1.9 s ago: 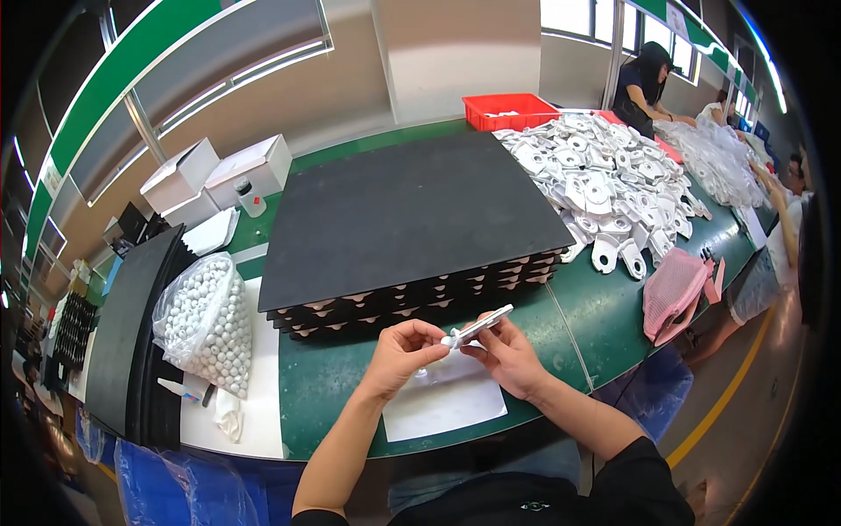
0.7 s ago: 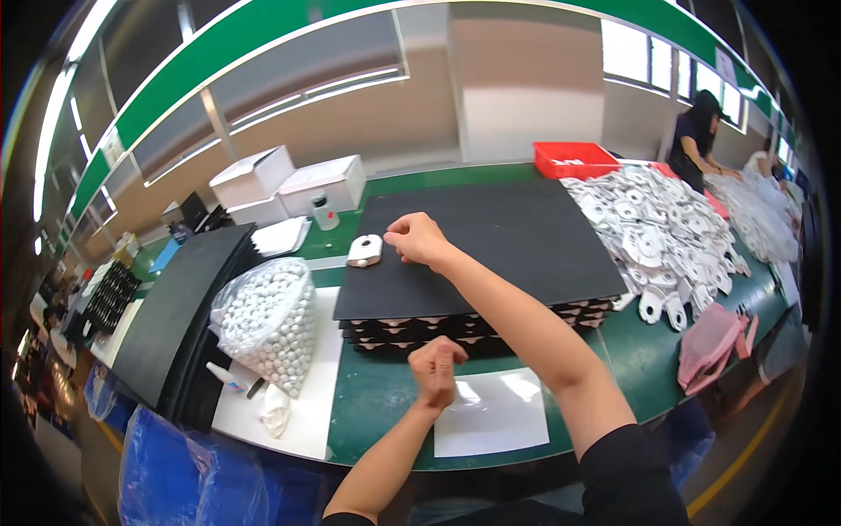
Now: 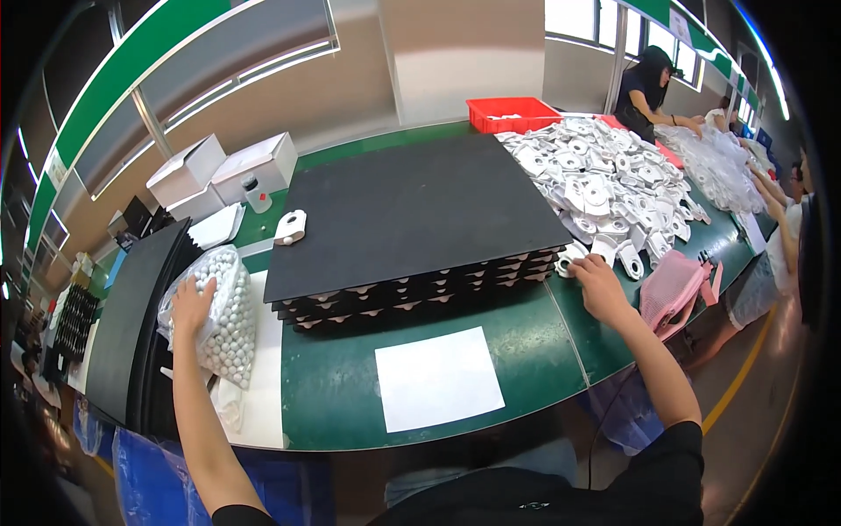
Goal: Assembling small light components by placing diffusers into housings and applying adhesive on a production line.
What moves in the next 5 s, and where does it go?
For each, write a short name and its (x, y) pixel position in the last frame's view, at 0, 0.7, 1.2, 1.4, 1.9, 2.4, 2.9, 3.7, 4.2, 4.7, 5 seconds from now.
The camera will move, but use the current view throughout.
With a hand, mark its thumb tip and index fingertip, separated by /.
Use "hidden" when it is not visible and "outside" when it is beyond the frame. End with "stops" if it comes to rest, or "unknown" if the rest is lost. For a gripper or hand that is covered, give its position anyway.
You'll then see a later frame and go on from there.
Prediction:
white plastic housing: (570, 259) (568, 338) (441, 356) (432, 366) (436, 367) (478, 330) (460, 351) (478, 315) (454, 331) (334, 220) (316, 219)
handful of small white diffusers: hidden hidden (271, 331) (349, 342) (394, 332) (409, 329) (414, 334) (424, 345) (413, 345) (402, 345) (405, 343)
left hand: (211, 285)/(191, 279) (175, 270)/(176, 264) (275, 296)/(276, 282) (345, 291)/(364, 304) (401, 305)/(412, 297) (412, 317)/(418, 306) (424, 325)/(427, 311) (442, 339)/(438, 332) (438, 364)/(435, 346) (406, 326)/(413, 311) (414, 318)/(422, 312)
right hand: (588, 285)/(574, 272) (587, 332)/(571, 317) (460, 358)/(456, 353) (450, 365)/(448, 361) (454, 368)/(450, 358) (477, 340)/(469, 330) (483, 360)/(482, 355) (480, 319)/(480, 313) (461, 334)/(458, 323) (337, 211)/(345, 207) (338, 200)/(343, 204)

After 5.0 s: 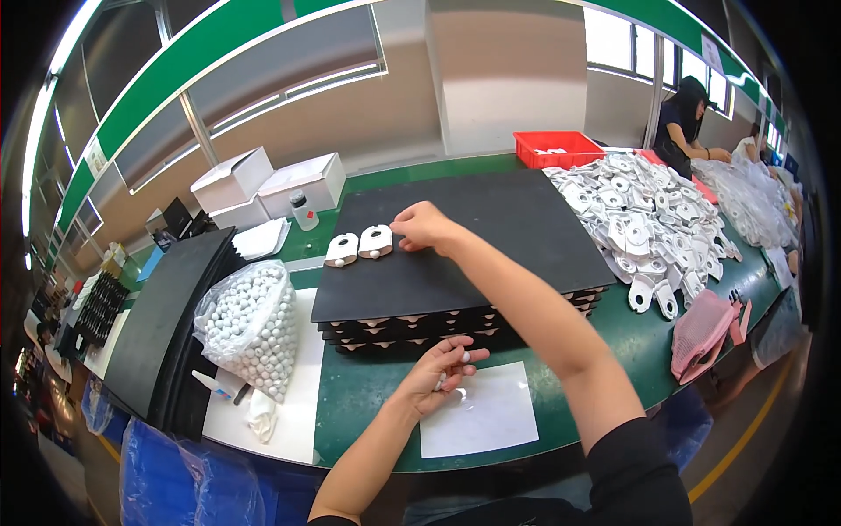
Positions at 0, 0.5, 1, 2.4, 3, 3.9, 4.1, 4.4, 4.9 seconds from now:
white plastic housing: hidden (641, 293) (594, 362) (484, 390) (522, 364) (530, 372) (531, 349) (531, 353) (502, 341)
handful of small white diffusers: (452, 370) (455, 367) (457, 362) (450, 354) (460, 360) (476, 364) (480, 367) (481, 369) (461, 369)
left hand: (464, 346)/(471, 342) (459, 333)/(471, 346) (464, 345)/(470, 346) (455, 337)/(463, 330) (466, 347)/(473, 342) (486, 368)/(486, 352) (490, 372)/(491, 357) (493, 373)/(494, 360) (494, 379)/(480, 341)
right hand: (397, 224)/(401, 228) (643, 283)/(638, 273) (607, 381)/(593, 357) (498, 396)/(498, 388) (521, 374)/(515, 364) (533, 373)/(534, 366) (532, 356)/(531, 350) (529, 358)/(529, 353) (510, 353)/(500, 338)

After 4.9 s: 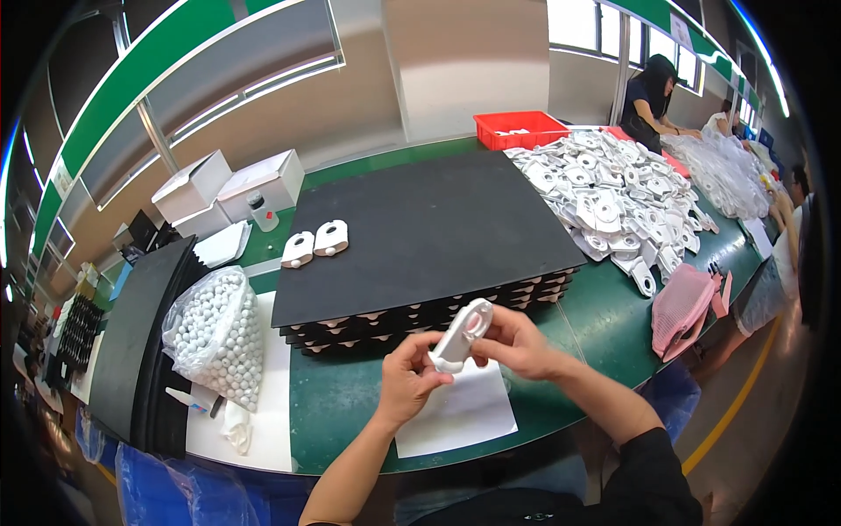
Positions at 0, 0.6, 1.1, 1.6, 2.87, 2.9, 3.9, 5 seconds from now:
white plastic housing: (461, 335) (368, 225) stops
white plastic housing: hidden hidden hidden (601, 265) (449, 391) (449, 391) (490, 360) (489, 340)
handful of small white diffusers: (426, 365) (405, 366) (417, 356) (416, 361) (414, 350) (414, 351) (427, 358) (443, 362)
left hand: (460, 374)/(442, 335) (410, 342)/(418, 333) (412, 329)/(428, 342) (420, 337)/(431, 334) (419, 336)/(421, 328) (419, 336)/(421, 328) (433, 347)/(439, 343) (457, 368)/(455, 349)
right hand: (473, 346)/(461, 331) (377, 215)/(382, 214) (573, 205)/(573, 192) (594, 280)/(614, 287) (467, 389)/(464, 387) (467, 390)/(464, 387) (493, 364)/(485, 362) (495, 342)/(493, 334)

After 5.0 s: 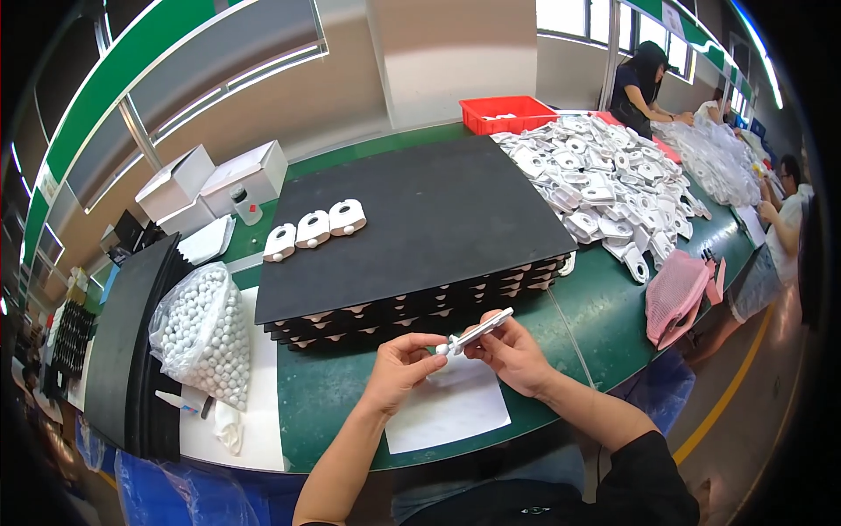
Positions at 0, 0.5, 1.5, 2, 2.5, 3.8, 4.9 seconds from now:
white plastic housing: (480, 330) (478, 334) (400, 219) (385, 205) stops
white plastic housing: hidden hidden hidden hidden hidden (467, 363) (434, 391)
handful of small white diffusers: (432, 354) (435, 356) (390, 374) (390, 359) (396, 351) (396, 339) (399, 338)
left hand: (447, 360)/(445, 340) (452, 361)/(442, 349) (393, 317)/(401, 333) (392, 329)/(396, 326) (396, 325)/(406, 325) (391, 319)/(401, 321) (400, 323)/(406, 316)
right hand: (486, 332)/(484, 324) (485, 336)/(482, 328) (414, 217)/(414, 197) (417, 186)/(415, 182) (585, 277)/(571, 264) (486, 372)/(482, 365) (455, 389)/(447, 381)

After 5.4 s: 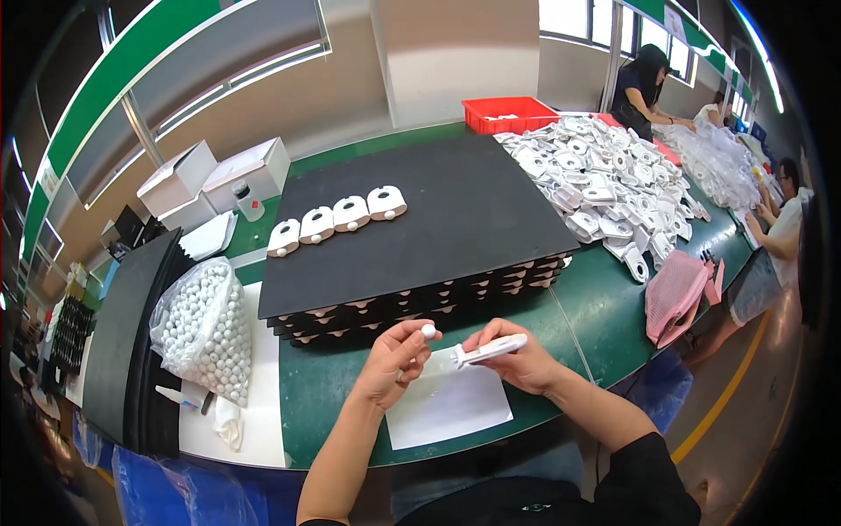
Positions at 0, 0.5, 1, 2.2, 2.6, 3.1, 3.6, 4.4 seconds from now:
white plastic housing: (491, 348) (477, 362) (485, 340) (528, 268) (506, 311) (508, 311) (497, 318) (494, 322)
handful of small white diffusers: (419, 343) (416, 341) (415, 352) (317, 524) (383, 432) (447, 325) (456, 335) (458, 340)
left hand: (421, 333)/(429, 324) (422, 335)/(427, 322) (417, 370)/(411, 350) (331, 518)/(305, 520) (374, 495)/(369, 484) (446, 331)/(451, 319) (456, 343)/(462, 326) (461, 346)/(463, 332)
right hand: (482, 357)/(483, 348) (492, 354)/(491, 350) (494, 334)/(491, 328) (550, 258)/(542, 248) (535, 293)/(532, 283) (507, 317)/(507, 309) (492, 327)/(493, 319) (488, 331)/(488, 322)

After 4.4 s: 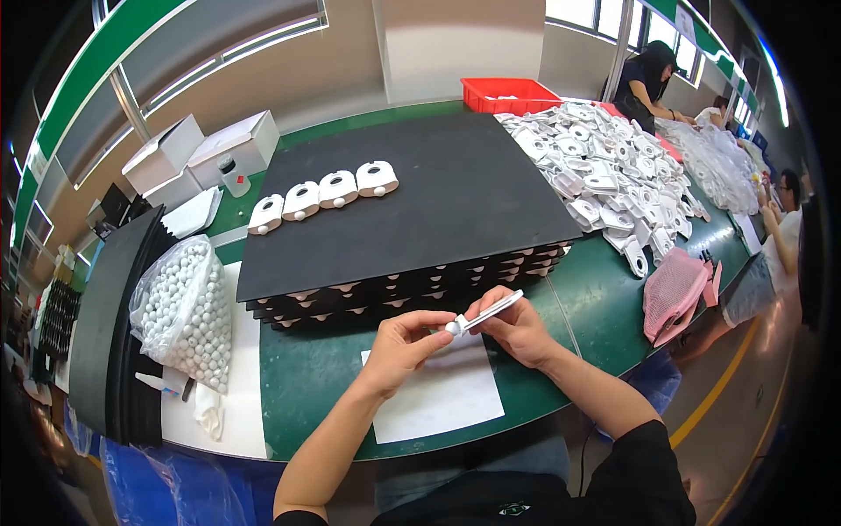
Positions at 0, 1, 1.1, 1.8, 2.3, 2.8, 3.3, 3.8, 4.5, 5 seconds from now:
white plastic housing: (490, 312) (435, 169) (422, 170) (413, 170) stops
white plastic housing: hidden hidden hidden hidden (570, 342) (554, 340) (430, 366) (436, 369) (477, 352) (464, 370)
handful of small white diffusers: (451, 327) hidden hidden (360, 352) (383, 316) (389, 308) (392, 308) (396, 307) (408, 319) (427, 337)
left hand: (453, 335)/(456, 320) (348, 289)/(371, 296) (354, 290)/(374, 298) (369, 299)/(386, 307) (386, 313)/(391, 307) (380, 302)/(395, 308) (392, 310)/(392, 306) (392, 310)/(398, 301) (404, 326)/(404, 314) (424, 345)/(429, 327)
right hand: (482, 320)/(482, 309) (443, 162)/(449, 156) (432, 162)/(439, 159) (587, 256)/(568, 240) (587, 345)/(573, 323) (569, 355)/(577, 342) (448, 372)/(445, 366) (451, 374)/(449, 366) (469, 360)/(464, 356) (486, 375)/(487, 375)

